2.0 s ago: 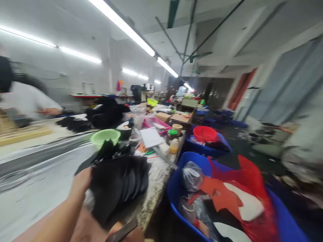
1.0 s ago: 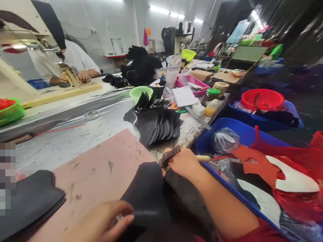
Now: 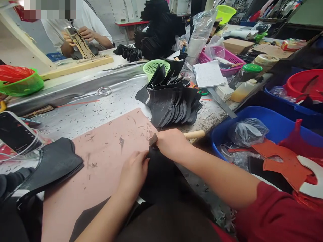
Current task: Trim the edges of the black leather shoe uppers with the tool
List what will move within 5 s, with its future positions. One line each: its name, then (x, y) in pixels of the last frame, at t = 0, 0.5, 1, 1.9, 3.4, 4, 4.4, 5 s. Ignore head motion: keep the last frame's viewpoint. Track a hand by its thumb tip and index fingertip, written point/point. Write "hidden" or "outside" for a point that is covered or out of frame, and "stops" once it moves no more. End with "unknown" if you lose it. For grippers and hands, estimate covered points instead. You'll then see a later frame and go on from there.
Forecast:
wooden-handled hammer: (171, 138) (170, 133) (170, 137) (167, 147) (145, 178) (140, 180) (137, 182) (119, 195)
black leather shoe upper: (141, 195) (143, 194) (141, 197) (133, 207) (95, 231) outside outside outside
left hand: (146, 158)/(149, 153) (145, 158)/(149, 156) (145, 158)/(148, 157) (137, 173)/(142, 171) (115, 199)/(125, 197) (109, 202)/(120, 202) (100, 208)/(112, 208) (83, 222)/(93, 222)
right hand: (158, 140)/(158, 142) (154, 139)/(156, 144) (157, 143)/(159, 146) (151, 154)/(149, 155) (133, 181)/(132, 180) (129, 185)/(128, 187) (126, 194)/(125, 196) (106, 203)/(105, 207)

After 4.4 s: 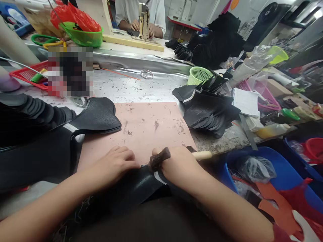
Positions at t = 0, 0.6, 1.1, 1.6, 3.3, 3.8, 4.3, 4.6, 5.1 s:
wooden-handled hammer: (173, 158) (154, 161) (145, 157) (139, 151) (205, 147) (197, 143) (205, 146) (223, 148) (206, 143)
black leather shoe upper: (149, 182) (132, 190) (124, 193) (122, 197) (76, 111) (99, 119) stops
black leather shoe upper: (195, 99) (195, 99) (195, 99) (195, 99) (195, 99) (190, 100) (168, 87) (165, 171) (156, 176)
left hand: (132, 165)/(141, 169) (115, 169)/(122, 173) (105, 168)/(110, 174) (88, 184)/(103, 181) (89, 122)/(94, 129) (199, 82)/(194, 83) (186, 91)/(176, 97) (172, 163)/(172, 163) (174, 152)/(175, 148)
right hand: (160, 163)/(156, 165) (143, 163)/(137, 165) (132, 163)/(127, 166) (122, 159)/(119, 163) (195, 144)/(190, 144) (190, 140)/(186, 136) (199, 144)/(194, 141) (215, 146)/(208, 144) (194, 139)/(189, 140)

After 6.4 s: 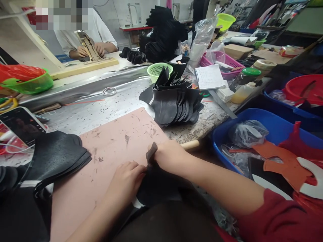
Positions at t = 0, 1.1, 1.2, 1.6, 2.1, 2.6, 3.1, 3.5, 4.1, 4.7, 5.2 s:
wooden-handled hammer: (169, 149) (163, 153) (166, 148) (160, 158) (164, 144) (166, 139) (172, 143) (161, 136) (157, 140) (153, 145) (151, 150)
black leather shoe upper: (141, 198) (143, 184) (143, 183) (145, 183) (144, 172) (147, 169) (144, 166) (144, 166) (143, 167) (142, 168) (140, 176)
left hand: (142, 172)/(145, 172) (139, 174)/(142, 173) (138, 176)/(142, 174) (136, 181)/(141, 182) (138, 168)/(141, 169) (139, 164)/(143, 166) (136, 159)/(139, 158) (134, 160)/(139, 161) (132, 163)/(136, 164) (127, 169)/(133, 169) (119, 178)/(126, 177)
right hand: (155, 155)/(153, 158) (152, 156)/(152, 157) (151, 156)/(152, 157) (147, 162)/(148, 163) (153, 149)/(153, 148) (149, 147)/(151, 149) (160, 146)/(158, 147) (146, 142)/(147, 146) (142, 148)/(142, 150) (138, 152)/(137, 153) (135, 160)/(136, 163)

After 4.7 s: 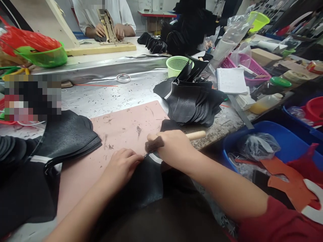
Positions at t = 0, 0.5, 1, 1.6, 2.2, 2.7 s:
wooden-handled hammer: (170, 141) (166, 145) (154, 152) (144, 158) (127, 164) (181, 129)
black leather shoe upper: (153, 161) (149, 170) (143, 181) (127, 195) (121, 204) (139, 179)
left hand: (138, 160)/(143, 160) (130, 167)/(136, 167) (119, 176)/(127, 175) (107, 183)/(116, 183) (94, 206)/(107, 195) (150, 166)/(149, 157)
right hand: (154, 145)/(152, 146) (149, 152)/(149, 155) (139, 160)/(138, 162) (127, 166)/(126, 168) (110, 173)/(108, 175) (169, 133)/(168, 132)

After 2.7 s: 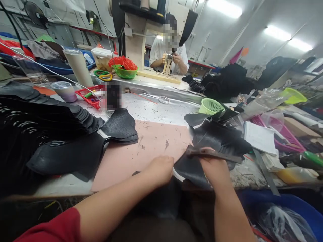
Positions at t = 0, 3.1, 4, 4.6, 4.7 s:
wooden-handled hammer: (212, 155) hidden (223, 169) (218, 169) (217, 170)
black leather shoe upper: (176, 175) (102, 132) stops
black leather shoe upper: (206, 128) (181, 189) (163, 190) stops
left hand: (173, 173)/(173, 166) (190, 188)/(188, 192) (191, 170)/(192, 171) (187, 169)/(188, 171) (187, 169)/(187, 171)

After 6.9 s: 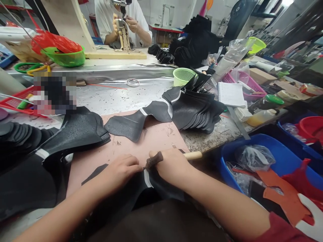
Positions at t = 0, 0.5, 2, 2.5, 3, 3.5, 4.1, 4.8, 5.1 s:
wooden-handled hammer: (168, 159) (157, 164) (134, 160) (125, 158) (113, 161) (187, 132) (190, 142) (207, 145) (199, 143)
black leather shoe upper: (145, 179) (140, 185) (119, 199) (119, 200) (117, 202) (98, 175) (17, 158) (59, 141) (59, 141)
black leather shoe upper: (142, 113) (142, 113) (142, 113) (142, 113) (142, 113) (142, 113) (142, 113) (163, 173) (152, 178)
left hand: (136, 168)/(143, 171) (128, 173)/(135, 177) (96, 180)/(104, 183) (83, 198)/(96, 190) (106, 201)/(107, 199) (96, 179)/(102, 177) (100, 135)/(95, 132) (164, 168)/(156, 178) (169, 150)/(169, 148)
right hand: (157, 160)/(154, 163) (150, 164)/(145, 166) (119, 170)/(117, 171) (110, 169)/(109, 168) (100, 167)/(101, 167) (175, 135)/(175, 136) (181, 142)/(179, 142) (197, 144)/(191, 145) (188, 141)/(184, 142)

